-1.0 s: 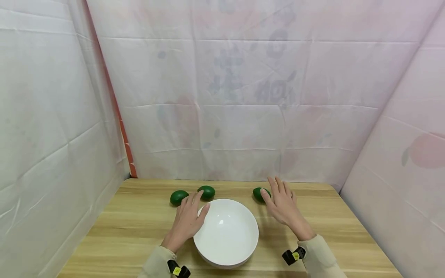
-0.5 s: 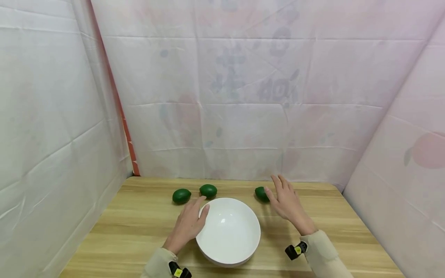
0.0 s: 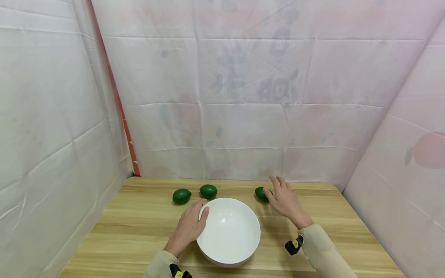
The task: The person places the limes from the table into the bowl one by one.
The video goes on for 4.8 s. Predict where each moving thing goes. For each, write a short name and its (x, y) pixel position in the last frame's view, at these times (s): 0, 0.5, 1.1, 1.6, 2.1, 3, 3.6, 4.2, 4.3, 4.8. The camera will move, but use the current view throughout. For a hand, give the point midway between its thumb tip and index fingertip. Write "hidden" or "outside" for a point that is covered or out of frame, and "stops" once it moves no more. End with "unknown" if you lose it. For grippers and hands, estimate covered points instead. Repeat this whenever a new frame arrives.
green lime: (263, 194) (263, 194) (263, 194) (261, 193) (261, 192) (261, 185) (259, 179) (247, 186) (244, 188) (234, 204)
right hand: (276, 184) (273, 183) (268, 188) (265, 191) (265, 193) (265, 184) (264, 177) (249, 185) (247, 188) (235, 205)

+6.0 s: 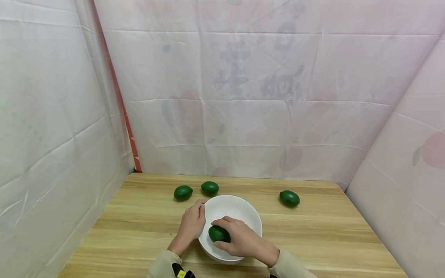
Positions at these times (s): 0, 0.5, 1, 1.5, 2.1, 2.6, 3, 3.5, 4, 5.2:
green lime: (289, 198) (289, 198) (289, 198) (289, 198) (289, 198) (289, 198) (289, 198) (286, 198) (286, 197) (277, 179)
right hand: (219, 238) (219, 242) (218, 240) (238, 202) (271, 182) (286, 184) (291, 192) (291, 196) (292, 196) (283, 179)

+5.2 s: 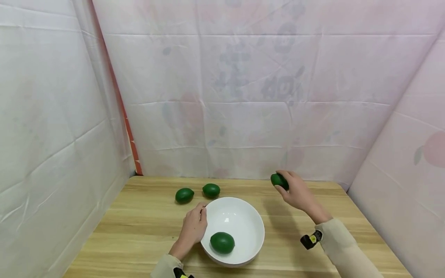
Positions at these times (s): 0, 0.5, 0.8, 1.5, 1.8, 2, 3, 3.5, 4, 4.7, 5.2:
green lime: (280, 181) (265, 185) (259, 193) (250, 213) (247, 223) (246, 227) (244, 244) (240, 248) (237, 243) (235, 248) (235, 247)
right hand: (285, 180) (269, 186) (262, 194) (251, 216) (248, 226) (249, 231) (247, 251) (245, 252) (237, 233) (231, 244) (230, 242)

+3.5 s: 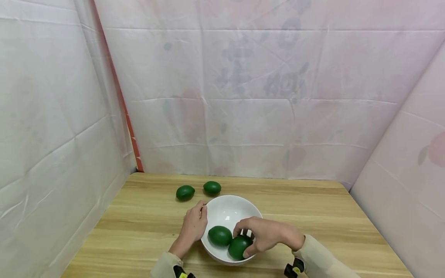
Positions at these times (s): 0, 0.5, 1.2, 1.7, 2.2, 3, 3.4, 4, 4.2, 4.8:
right hand: (246, 251) (238, 232) (231, 242) (231, 241) (231, 233) (255, 211) (259, 213) (260, 213) (260, 214) (266, 212)

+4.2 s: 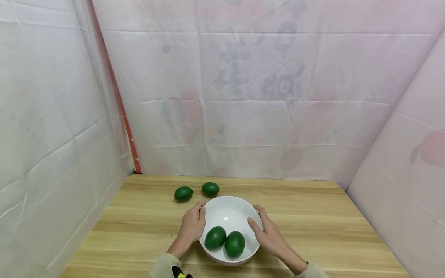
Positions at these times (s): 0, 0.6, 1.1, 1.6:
left hand: (212, 209) (212, 208) (211, 206) (202, 191)

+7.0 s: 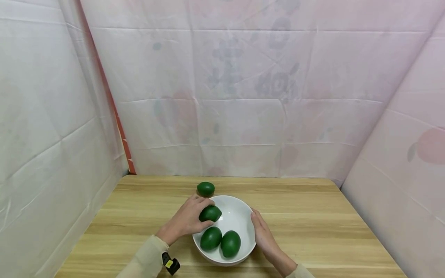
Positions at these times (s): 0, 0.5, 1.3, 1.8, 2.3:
left hand: (220, 217) (221, 218) (220, 223) (222, 213) (216, 187)

